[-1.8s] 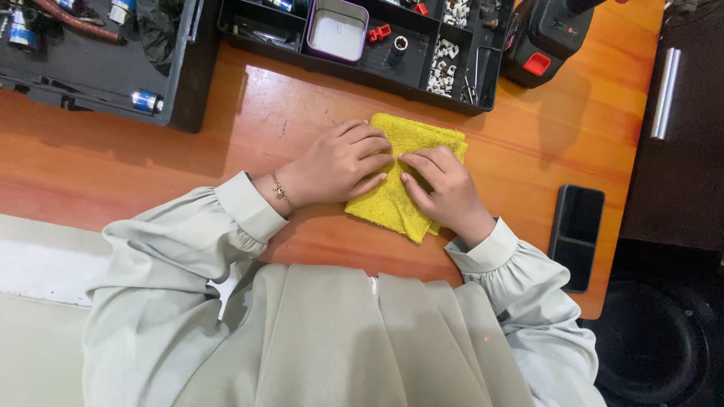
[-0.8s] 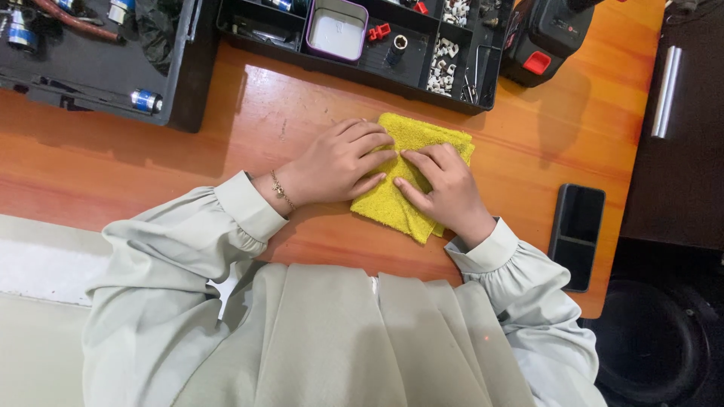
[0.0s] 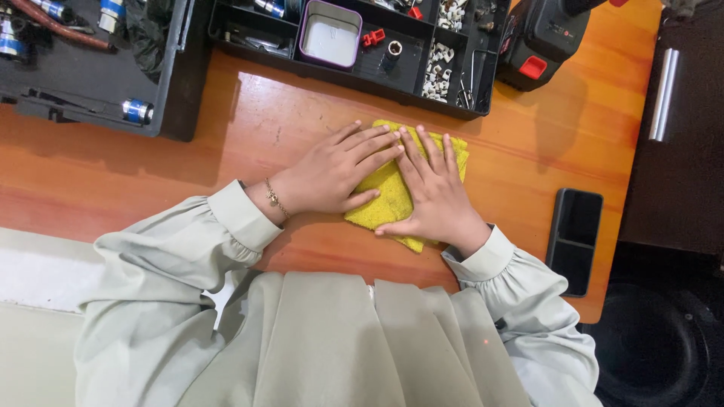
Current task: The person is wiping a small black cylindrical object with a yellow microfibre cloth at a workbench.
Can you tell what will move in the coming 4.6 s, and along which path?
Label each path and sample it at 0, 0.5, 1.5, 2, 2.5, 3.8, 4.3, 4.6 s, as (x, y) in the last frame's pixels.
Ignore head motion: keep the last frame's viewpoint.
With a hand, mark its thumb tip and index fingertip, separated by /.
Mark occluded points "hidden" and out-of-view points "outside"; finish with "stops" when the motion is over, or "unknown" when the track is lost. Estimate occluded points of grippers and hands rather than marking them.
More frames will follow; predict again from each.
yellow microfibre cloth: (405, 184) (408, 176) (422, 166) (419, 170) stops
left hand: (379, 194)/(400, 145) (383, 192)/(397, 140) (375, 194)/(397, 153) (374, 196)/(394, 158) (375, 192)/(389, 157) (375, 180)/(391, 135) (377, 189)/(398, 135) (377, 191)/(398, 134)
right hand: (376, 231)/(397, 144) (389, 206)/(399, 142) (401, 193)/(401, 142) (399, 193)/(399, 143) (398, 190)/(396, 142) (391, 191)/(395, 145) (386, 194)/(395, 147) (387, 194)/(393, 147)

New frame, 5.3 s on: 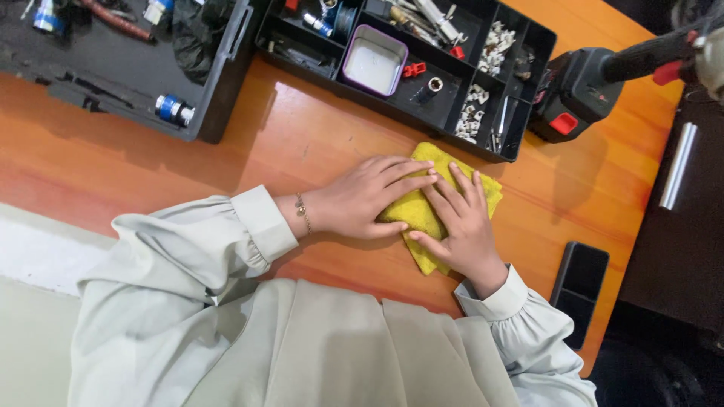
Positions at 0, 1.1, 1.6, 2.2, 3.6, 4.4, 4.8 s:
yellow microfibre cloth: (439, 206) (431, 205) (417, 199) (417, 199) (427, 233) (452, 198) (435, 224)
black cylindrical socket: hidden hidden hidden outside (408, 179) (407, 182) (404, 188)
left hand: (404, 228)/(434, 176) (401, 209)/(412, 182) (392, 206)/(404, 178) (391, 205)/(403, 178) (407, 193)/(419, 158) (405, 197)/(416, 172) (410, 214)/(425, 139)
right hand: (407, 232)/(425, 184) (409, 47)/(403, 2) (370, 4)/outside outside (403, 188)/(411, 162) (438, 225)/(444, 183) (457, 263)/(434, 204)

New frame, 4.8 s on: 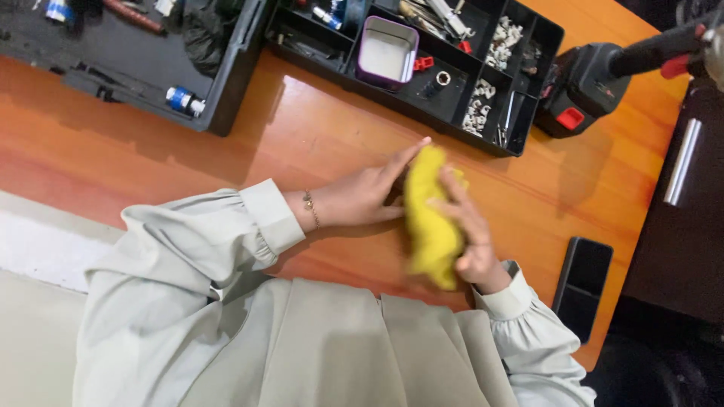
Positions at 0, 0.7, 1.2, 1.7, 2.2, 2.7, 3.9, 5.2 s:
yellow microfibre cloth: (432, 219) (429, 216) (436, 223) (444, 223) (446, 223) (449, 221) (446, 222) (462, 221)
black cylindrical socket: (403, 185) (399, 193) (406, 203) hidden hidden hidden hidden hidden
left hand: (408, 211)/(423, 136) (403, 204)/(412, 172) (405, 210)/(416, 192) (422, 232)/(448, 190) (415, 233)/(440, 200) (410, 222)/(433, 202) (414, 234)/(433, 206) (417, 233)/(439, 204)
right hand: (453, 257)/(431, 201) (417, 228)/(439, 187) (427, 230)/(451, 199) (424, 237)/(450, 201) (420, 239)/(446, 193) (429, 232)/(451, 199) (420, 237)/(439, 196) (578, 112)/(584, 98)

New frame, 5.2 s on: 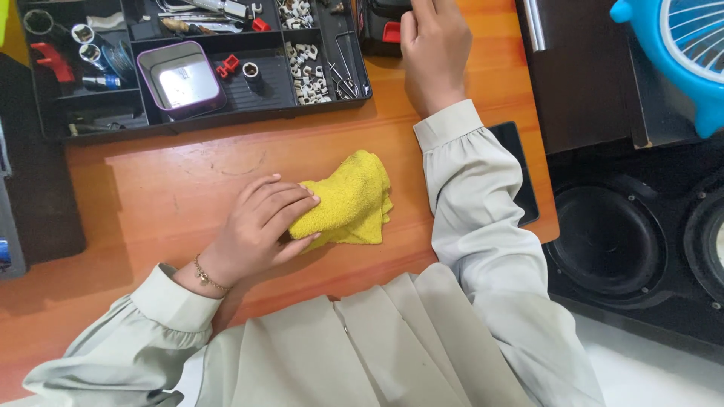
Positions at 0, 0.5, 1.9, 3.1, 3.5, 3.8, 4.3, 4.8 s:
yellow microfibre cloth: (343, 203) (344, 197) (345, 201) (344, 202) (345, 198) (346, 190) (325, 230) (320, 233)
left hand: (314, 233)/(313, 198) (317, 229)/(314, 195) (316, 233)/(315, 198) (312, 230)/(311, 197) (313, 225)/(312, 194) (318, 221)/(307, 174) (305, 234)/(306, 207) (301, 234)/(305, 212)
right hand: (413, 12)/outside (415, 38)/(406, 20) (398, 32)/(402, 16) (388, 29)/(396, 3) unknown

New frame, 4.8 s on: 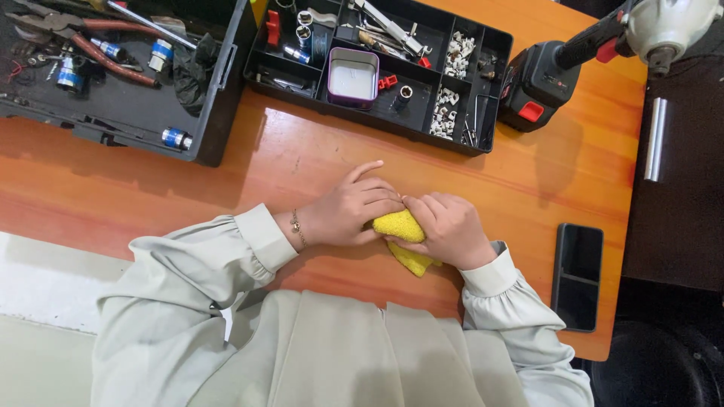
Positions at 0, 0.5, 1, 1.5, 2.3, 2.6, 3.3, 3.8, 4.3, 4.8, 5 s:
yellow microfibre cloth: (404, 231) (404, 222) (404, 219) (399, 215) (401, 208) stops
left hand: (386, 227)/(401, 208) (383, 219)/(401, 198) (388, 224)/(393, 194) (387, 223)/(400, 187) (382, 221)/(401, 169) (387, 223)/(401, 156) (386, 212)/(401, 155) (386, 211)/(401, 160) (382, 209)/(402, 162) (386, 210)/(402, 160) (388, 213)/(404, 158)
right hand: (388, 237)/(406, 199) (390, 234)/(406, 188) (393, 234)/(408, 193) (391, 228)/(410, 192) (403, 218)/(416, 189) (409, 215)/(426, 194) (400, 222)/(412, 183) (400, 221)/(414, 187) (404, 218)/(413, 190) (406, 215)/(413, 190) (410, 211)/(417, 189)

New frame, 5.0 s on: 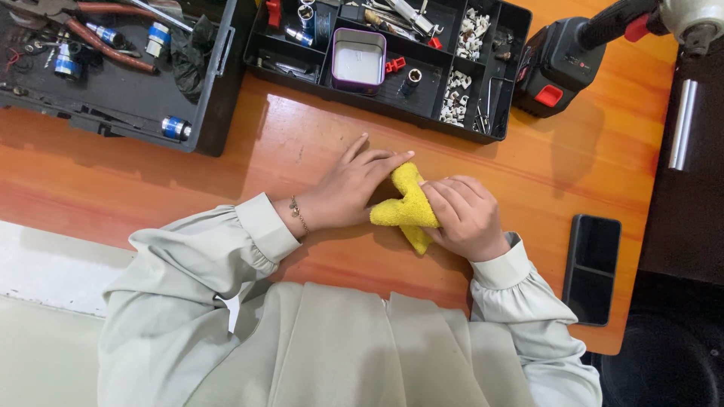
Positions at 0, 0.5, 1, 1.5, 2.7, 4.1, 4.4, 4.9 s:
left hand: (394, 208)/(411, 151) (394, 209)/(409, 149) (381, 182)/(404, 150) (397, 217)/(412, 174) (394, 211)/(409, 184) (398, 209)/(410, 171) stops
right hand: (417, 207)/(424, 184) (411, 215)/(423, 177) (408, 219)/(416, 176) (412, 214)/(416, 176) (402, 215)/(417, 175) (408, 215)/(425, 182) (405, 213)/(427, 182) (411, 213)/(428, 184)

